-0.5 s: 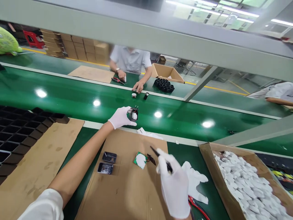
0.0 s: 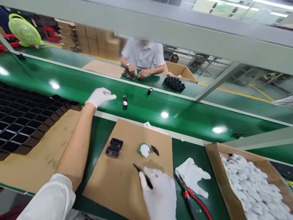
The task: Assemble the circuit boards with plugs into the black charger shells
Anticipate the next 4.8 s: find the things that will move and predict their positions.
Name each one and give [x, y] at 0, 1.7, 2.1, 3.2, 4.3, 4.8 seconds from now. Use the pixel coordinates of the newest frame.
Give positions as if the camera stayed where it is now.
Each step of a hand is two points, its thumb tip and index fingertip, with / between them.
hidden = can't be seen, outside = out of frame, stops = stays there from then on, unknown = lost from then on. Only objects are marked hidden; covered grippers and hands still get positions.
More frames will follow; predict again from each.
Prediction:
black charger shell: [113, 152] [112, 205] [105, 214] [101, 213] [109, 191] [120, 185]
green circuit board with black plug: [145, 150] hidden outside outside [104, 201] [100, 201]
black tweezers: [143, 175] [137, 167] stops

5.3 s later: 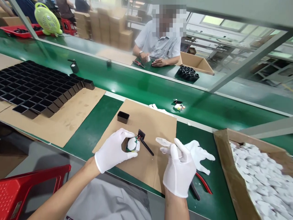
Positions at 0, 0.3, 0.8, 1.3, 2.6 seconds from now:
black charger shell: [127, 145] [125, 147] [133, 149] [137, 154] [105, 143]
green circuit board with black plug: [133, 144] [134, 147] [148, 153] stops
left hand: [134, 152]/[134, 139] [131, 153]/[132, 140] [130, 153]/[128, 133] [137, 164]/[141, 146] [120, 144]/[113, 136]
right hand: [172, 144]/[173, 139] [173, 155]/[167, 145] [185, 161]/[174, 144] [151, 161]/[161, 148] [167, 153]/[167, 149]

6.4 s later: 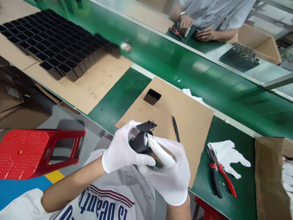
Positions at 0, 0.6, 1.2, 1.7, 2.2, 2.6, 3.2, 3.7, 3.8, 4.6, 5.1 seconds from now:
black charger shell: [141, 144] [158, 139] [155, 133] [151, 134] [162, 128] [153, 131] [152, 133] [148, 132] [149, 134] [160, 136] [147, 129]
green circuit board with black plug: [147, 137] [152, 124] [147, 120] [159, 121] [170, 122] [158, 126] [155, 126] [150, 127] [154, 128] [168, 127] [151, 129]
left hand: [159, 164]/[147, 131] [152, 151]/[149, 129] [152, 134]/[145, 126] [151, 127]/[145, 125] [144, 116]/[143, 109] [137, 111]/[135, 110] [136, 112]/[135, 110] [136, 112]/[135, 110] [136, 112]/[135, 111] [138, 129]/[141, 116] [148, 137]/[149, 121]
right hand: [144, 151]/[146, 139] [169, 144]/[161, 127] unknown

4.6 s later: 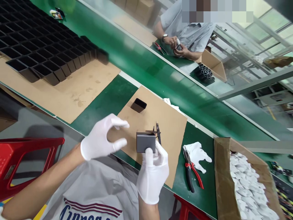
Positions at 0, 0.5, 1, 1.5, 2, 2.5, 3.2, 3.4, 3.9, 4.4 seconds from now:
black charger shell: [146, 142] [133, 136] [133, 139] [133, 142] [127, 147] [127, 145] [121, 125] [120, 124] stops
green circuit board with black plug: [152, 134] [137, 136] [137, 140] [137, 143] [131, 146] [135, 143] [140, 134] [141, 134] [143, 134] [142, 126]
red and black pliers: [190, 165] [190, 165] [192, 168] [226, 182] [158, 168] [152, 164] [156, 150] [156, 151] [184, 148] [183, 148]
left hand: [125, 137]/[128, 124] [135, 144]/[135, 128] [133, 145]/[136, 134] [133, 151]/[138, 136] [126, 145]/[137, 137] [120, 143]/[135, 138] [125, 132]/[127, 117] [122, 131]/[124, 117] [122, 130]/[124, 115] [121, 128]/[123, 116]
right hand: [147, 146]/[152, 140] [158, 133]/[163, 128] [186, 171]/[192, 182] [222, 189]/[215, 194] [162, 174]/[158, 177] [154, 167]/[155, 176] [159, 149]/[167, 162] [161, 152]/[171, 166] [183, 151]/[186, 152] [135, 131]/[143, 128]

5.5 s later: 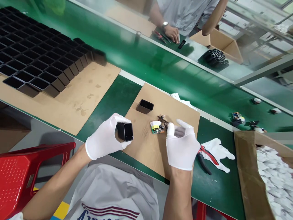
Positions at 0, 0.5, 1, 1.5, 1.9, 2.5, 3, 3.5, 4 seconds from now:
black charger shell: [125, 131] [126, 134] [127, 134] [128, 138] [126, 138] stops
green circuit board with black plug: [157, 126] [158, 124] [146, 131] [144, 143] [135, 139] [133, 140] [132, 139] stops
left hand: [128, 138]/[129, 124] [127, 139]/[131, 125] [129, 140]/[132, 126] [130, 149]/[134, 130] [130, 152]/[134, 130] [127, 150]/[131, 129] [128, 150]/[132, 129] [128, 150]/[132, 129] [129, 149]/[130, 131]
right hand: [166, 124]/[176, 120] [153, 123]/[164, 122] [138, 134]/[145, 126] [147, 157]/[149, 132] [134, 156]/[141, 131] [128, 156]/[138, 133] [126, 155]/[138, 133] [125, 151]/[137, 132] [121, 145]/[129, 132]

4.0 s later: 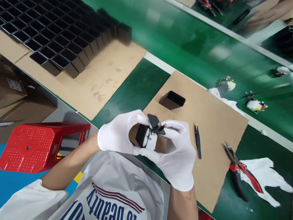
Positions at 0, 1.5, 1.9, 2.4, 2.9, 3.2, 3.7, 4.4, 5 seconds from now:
black charger shell: [143, 136] [154, 135] [165, 138] [176, 145] [198, 160] [173, 147] [164, 147] [170, 148] [166, 148]
green circuit board with black plug: [150, 139] [159, 135] [172, 137] [190, 130] [207, 133] [187, 147] [170, 149] [176, 150] [176, 149]
red and black pliers: [237, 166] [237, 166] [237, 166] [237, 166] [237, 166] [237, 166] [231, 168] [262, 185] [193, 171]
left hand: [145, 150]/[150, 130] [151, 140]/[156, 130] [141, 132]/[145, 123] [136, 119]/[136, 115] [137, 120]/[136, 115] [149, 148]/[154, 131] [168, 159]/[170, 142] [172, 155]/[182, 145] [171, 150]/[175, 142]
right hand: [138, 144]/[151, 131] [156, 145]/[156, 133] [164, 145]/[164, 138] [188, 154]/[174, 142] [206, 161]/[188, 146] [176, 155]/[184, 149] [233, 167]/[242, 163] [284, 204]/[281, 205] [216, 191]/[216, 192]

